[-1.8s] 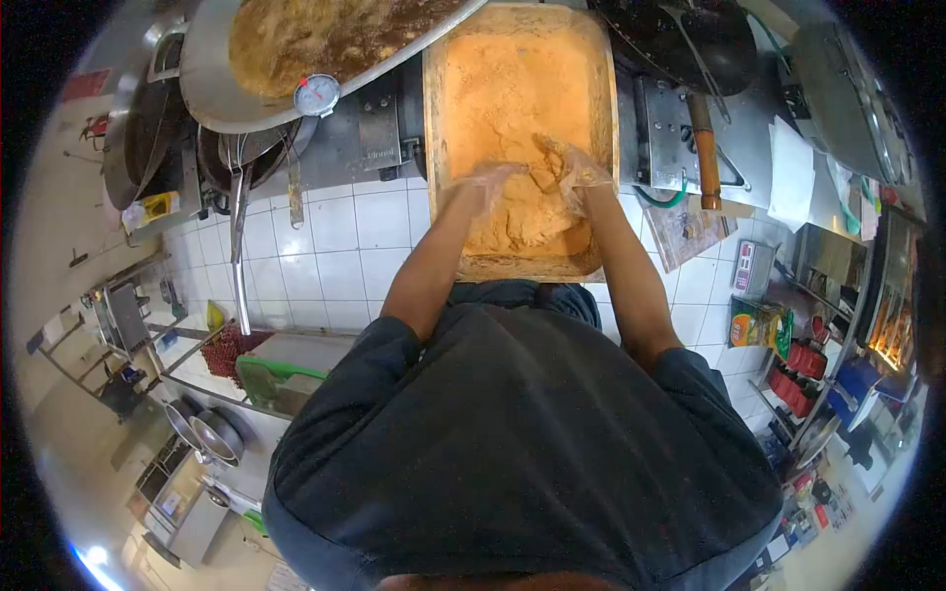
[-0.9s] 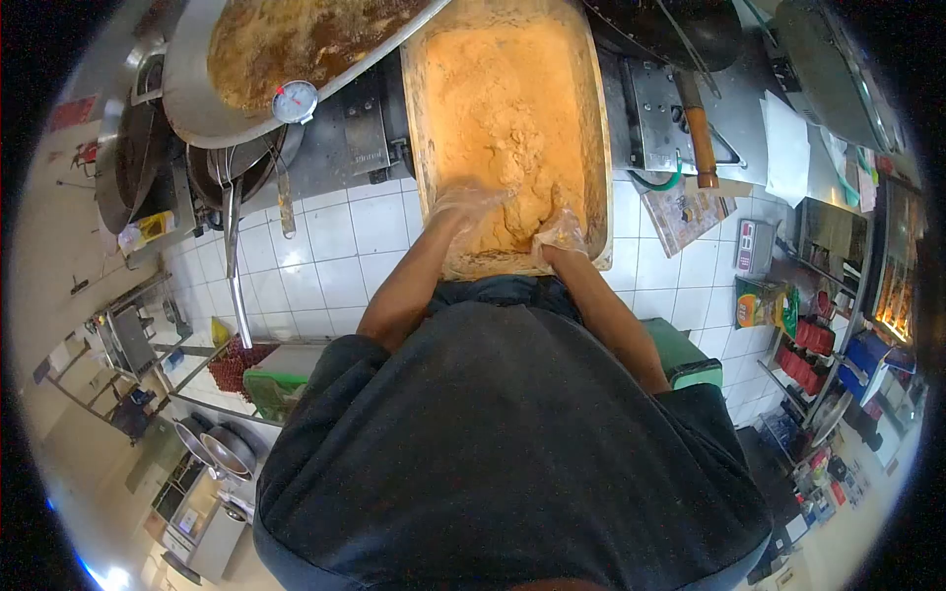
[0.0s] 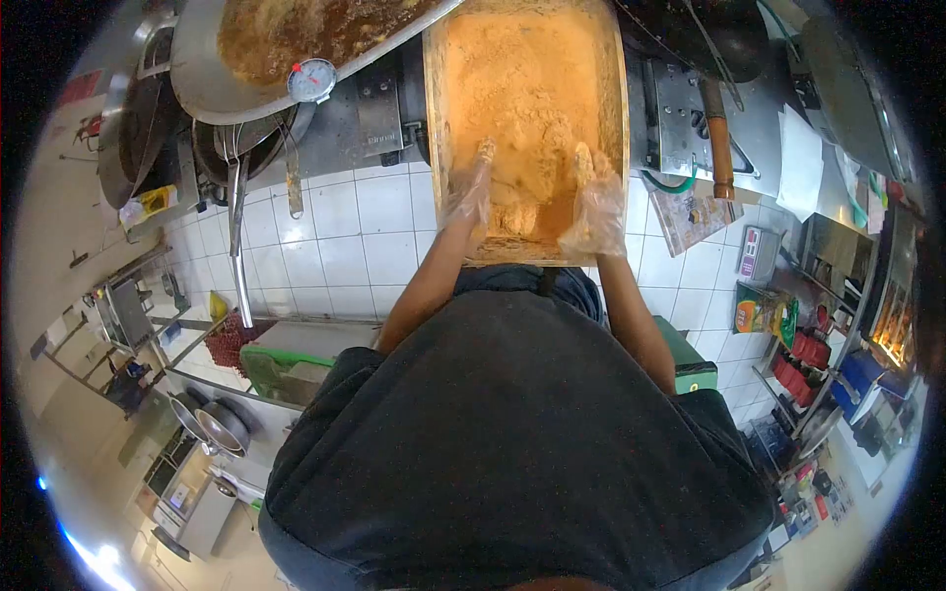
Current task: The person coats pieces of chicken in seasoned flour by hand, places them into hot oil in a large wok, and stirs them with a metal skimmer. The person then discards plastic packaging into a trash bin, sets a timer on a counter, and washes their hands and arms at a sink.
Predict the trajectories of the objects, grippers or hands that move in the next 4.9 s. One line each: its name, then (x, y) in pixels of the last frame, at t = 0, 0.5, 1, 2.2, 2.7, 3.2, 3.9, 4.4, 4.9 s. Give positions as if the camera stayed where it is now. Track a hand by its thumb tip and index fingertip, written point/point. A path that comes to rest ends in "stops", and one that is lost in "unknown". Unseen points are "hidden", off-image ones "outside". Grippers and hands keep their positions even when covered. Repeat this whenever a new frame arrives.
flour-coated chicken pieces: (548, 158) (533, 131) (560, 130) (543, 115) (548, 107) (572, 13) outside outside hidden
flour-coated chicken pieces: hidden hidden hidden (484, 125) (521, 113) outside outside outside hidden
left hand: (480, 154)/(480, 150) (495, 132)/(512, 135) (494, 140)/(487, 143) (486, 140)/(478, 134) (512, 120)/(507, 111) (426, 2)/outside outside outside unknown
right hand: (570, 184)/(572, 158) (549, 129)/(546, 127) (563, 146)/(579, 147) (555, 112)/(562, 106) (549, 108)/(565, 99) outside unknown

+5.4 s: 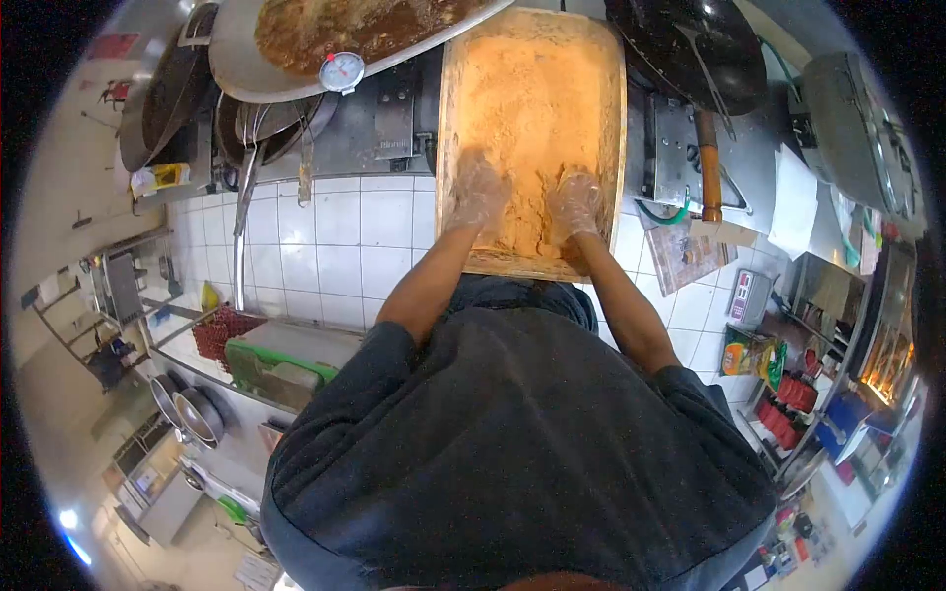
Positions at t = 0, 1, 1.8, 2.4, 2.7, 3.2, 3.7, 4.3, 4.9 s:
flour-coated chicken pieces: hidden hidden hidden hidden hidden (533, 180) (550, 179) (549, 167) (548, 153)
left hand: (511, 174)/(481, 156) (503, 165)/(497, 156) (524, 101)/(507, 99) (497, 168)/(500, 149) (514, 178)/(506, 166) (518, 144)/(526, 149) (504, 161)/(502, 152) (507, 178)/(506, 169) (520, 154)/(522, 128)
right hand: (547, 184)/(568, 178) (566, 171)/(568, 158) (544, 96)/(544, 81) (569, 167)/(566, 143) (567, 173)/(570, 167) (566, 150)/(551, 141) (563, 165)/(551, 163) (567, 194)/(577, 186) (553, 172)/(556, 147)

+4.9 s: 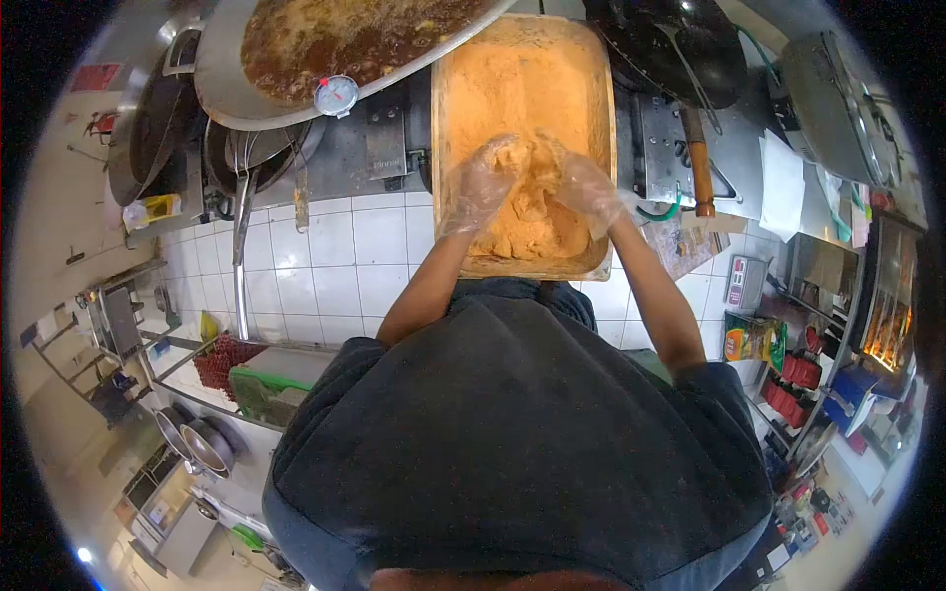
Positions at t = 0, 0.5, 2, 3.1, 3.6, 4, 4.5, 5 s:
flour-coated chicken pieces: (541, 163) (558, 152) (595, 45) outside hidden hidden hidden hidden
flour-coated chicken pieces: hidden hidden (512, 68) (276, 2) hidden hidden hidden hidden
flour-coated chicken pieces: hidden hidden hidden hidden hidden hidden (515, 233) (524, 183)
left hand: (515, 166)/(516, 141) (526, 184)/(509, 177) (484, 86)/(483, 59) outside (520, 185)/(494, 170) (510, 220)/(486, 215) (512, 197)/(508, 201) (511, 138)/(488, 126)
right hand: (548, 180)/(548, 156) (561, 157)/(559, 142) (587, 52)/(566, 19) outside (555, 156)/(565, 141) (532, 227)/(545, 209) (542, 197)/(535, 193) (545, 121)/(557, 122)

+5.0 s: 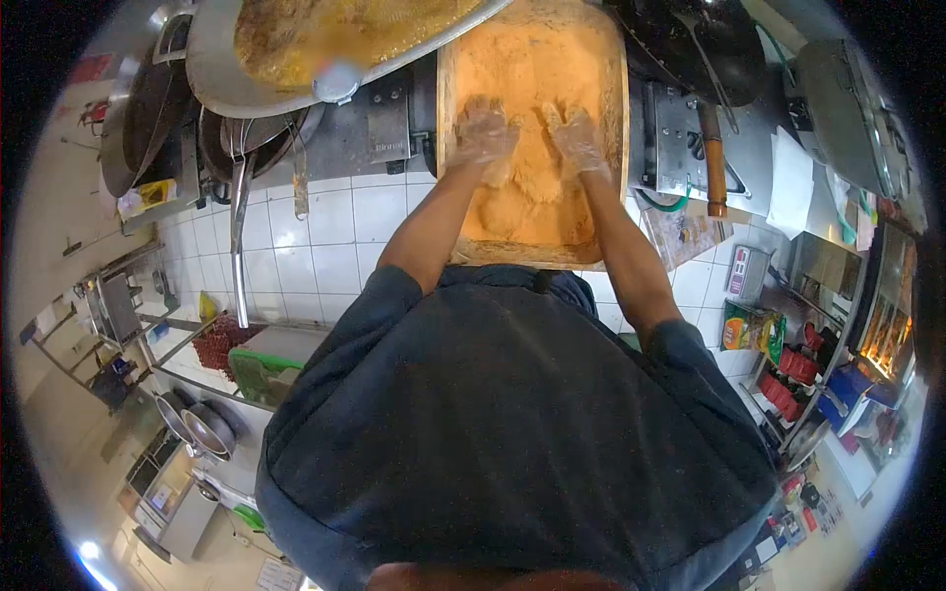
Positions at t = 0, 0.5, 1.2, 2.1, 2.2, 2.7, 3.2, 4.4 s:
flour-coated chicken pieces: (532, 170) (528, 164) hidden (561, 189) (561, 188) (544, 170) (553, 186) (627, 90)
left hand: (521, 124)/(497, 110) (519, 132)/(515, 131) (509, 186)/(504, 180) (513, 154)/(513, 145) (517, 165)/(514, 146) (529, 173)/(521, 147) (494, 220)/(482, 206) (518, 108)/(501, 72)
right hand: (557, 107)/(569, 108) (538, 133)/(537, 130) (555, 208)/(554, 194) (569, 201)/(574, 177) (572, 201)/(576, 175) (535, 183)/(548, 167) (569, 199)/(573, 194) (603, 88)/(588, 50)

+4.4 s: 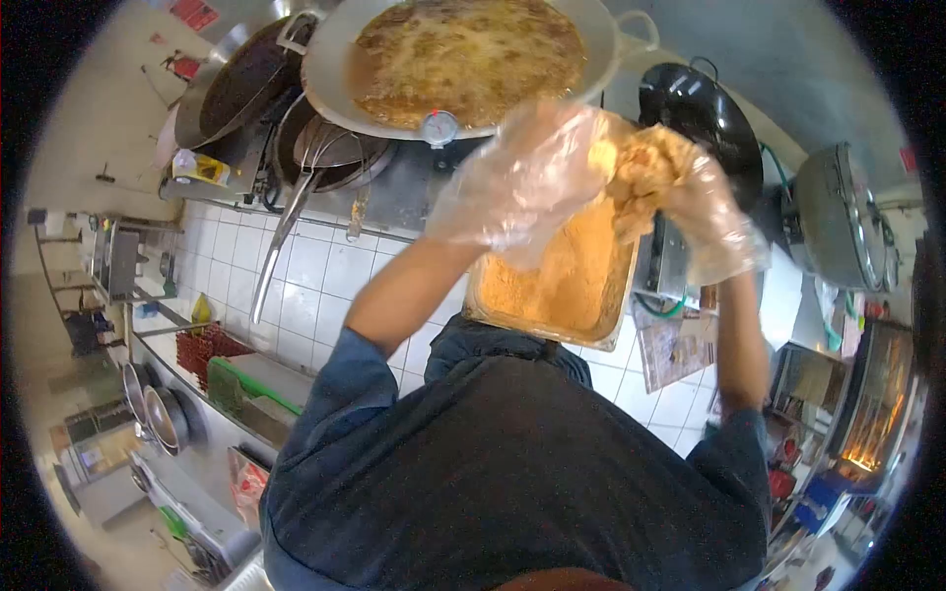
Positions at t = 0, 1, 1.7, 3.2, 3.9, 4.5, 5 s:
flour-coated chicken pieces: (647, 174) (482, 10) hidden hidden hidden hidden hidden
flour-coated chicken pieces: (600, 157) (411, 20) hidden hidden hidden hidden hidden
left hand: (579, 174)/(574, 148) outside/(406, 1) outside (561, 259)/(561, 264) (561, 258)/(560, 261) (593, 234)/(592, 226) (604, 237)/(605, 231)
right hand: (632, 171)/(627, 146) (484, 3)/outside outside (637, 266)/(604, 243) (636, 271)/(613, 246) (619, 268)/(588, 254) (591, 282)/(572, 272)

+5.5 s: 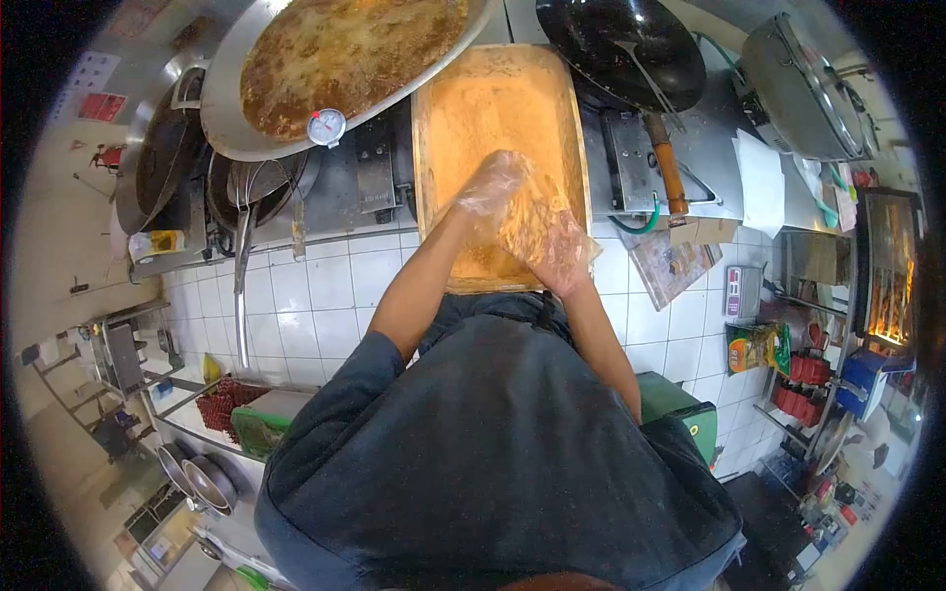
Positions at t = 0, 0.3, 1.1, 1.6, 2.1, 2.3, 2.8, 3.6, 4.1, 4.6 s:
left hand: (519, 172)/(517, 171) (506, 133)/(499, 136) (463, 159)/(499, 150) (473, 171)/(521, 161) (475, 179)/(523, 168) (476, 183)/(521, 171) (481, 187)/(529, 182) (495, 199)/(540, 198) (529, 215)/(548, 215) (550, 226)/(568, 228)
right hand: (557, 218)/(534, 204) (601, 215)/(569, 191) (547, 202)/(564, 189) (551, 207)/(551, 207) (542, 202)/(540, 204) (545, 197)/(543, 198) (543, 190)/(543, 188) (551, 190)/(552, 181) (547, 215)/(548, 200) (539, 230)/(536, 218)

